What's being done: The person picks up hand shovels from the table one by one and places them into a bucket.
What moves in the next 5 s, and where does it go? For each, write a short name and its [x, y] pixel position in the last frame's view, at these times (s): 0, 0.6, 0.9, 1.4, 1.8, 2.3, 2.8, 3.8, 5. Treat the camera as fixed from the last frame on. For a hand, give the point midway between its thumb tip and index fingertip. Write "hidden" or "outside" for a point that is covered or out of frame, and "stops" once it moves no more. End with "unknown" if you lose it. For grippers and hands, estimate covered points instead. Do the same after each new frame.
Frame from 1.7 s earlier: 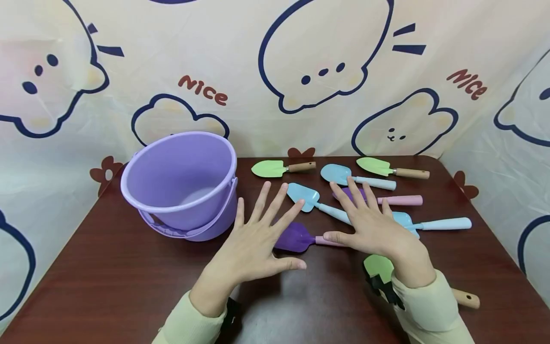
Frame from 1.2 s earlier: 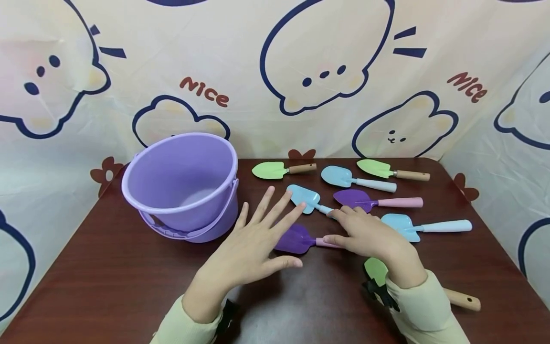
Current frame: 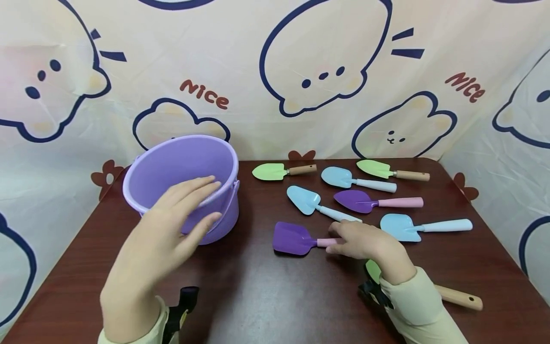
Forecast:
square purple shovel with pink handle: [312, 243] [312, 243] [312, 243] [312, 243] [312, 243] [311, 243] [314, 240] [313, 226] [305, 184]
left hand: [214, 203] [171, 204] [166, 211] [165, 211] [166, 215] stops
right hand: [322, 244] [324, 247] [329, 250] [335, 253] [335, 249] [329, 251] [330, 247] [329, 232] [327, 192]

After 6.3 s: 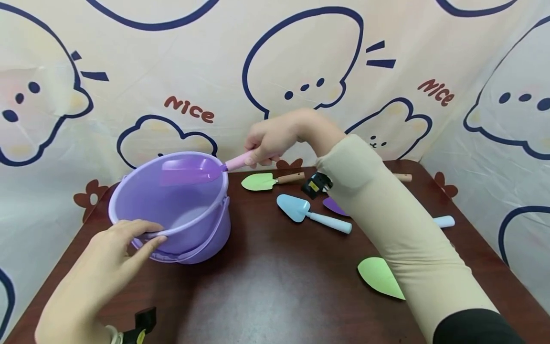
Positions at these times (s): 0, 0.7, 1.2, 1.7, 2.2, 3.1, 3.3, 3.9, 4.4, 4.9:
square purple shovel with pink handle: [218, 168] [177, 187] [182, 201] [192, 215] [199, 214] [206, 209] stops
right hand: [247, 166] [195, 176] [196, 179] [195, 207] [198, 205] [196, 172] [203, 155] [266, 127] [340, 127] [388, 159]

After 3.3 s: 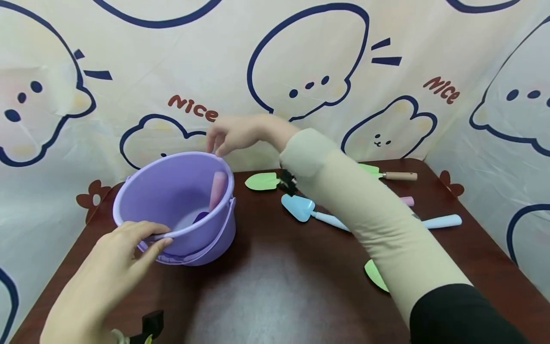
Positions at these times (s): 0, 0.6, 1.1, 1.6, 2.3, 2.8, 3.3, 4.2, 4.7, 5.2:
wide green shovel with wooden handle: [378, 276] [378, 276] [378, 276] [378, 276] [378, 276] [378, 276] [378, 276] [378, 276] [418, 280] [417, 280]
right hand: [208, 155] [272, 126] [347, 125] [396, 157] [429, 209] [439, 243] [441, 257] [441, 278] [439, 280] [444, 283]

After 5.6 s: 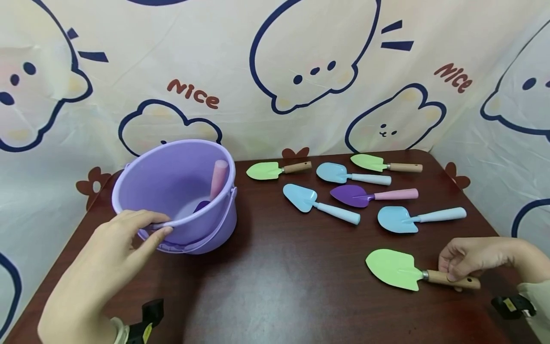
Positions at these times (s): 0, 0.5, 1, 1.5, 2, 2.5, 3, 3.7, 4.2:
wide green shovel with wooden handle: [419, 274] [417, 272] [416, 269] [417, 267] [411, 254] [409, 246] [405, 239] [396, 228] [390, 224]
right hand: [443, 276] [439, 276] [435, 274] [435, 270] [426, 262] [424, 253] [422, 245] [411, 235] [404, 230]

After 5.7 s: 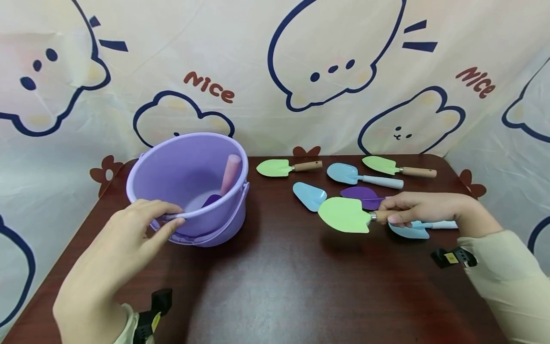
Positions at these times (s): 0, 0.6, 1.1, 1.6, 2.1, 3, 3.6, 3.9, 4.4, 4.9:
wide green shovel with wooden handle: [369, 217] [353, 206] [346, 198] [331, 188] [325, 182] [301, 181] [278, 176] [263, 172] [242, 164] [226, 159]
right hand: [383, 222] [364, 213] [359, 205] [342, 196] [335, 189] [316, 186] [293, 181] [280, 173] [259, 164] [239, 155]

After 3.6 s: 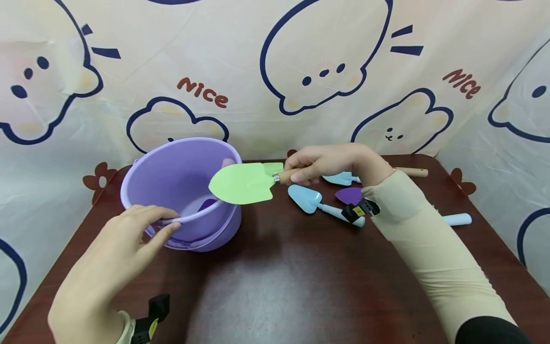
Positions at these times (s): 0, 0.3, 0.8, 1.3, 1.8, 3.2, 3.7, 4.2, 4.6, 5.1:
wide green shovel with wooden handle: [272, 179] [257, 174] [236, 167] [220, 162] [207, 168] hidden hidden hidden [214, 201] [214, 201]
right hand: [287, 183] [274, 175] [253, 167] [233, 158] [214, 165] unknown

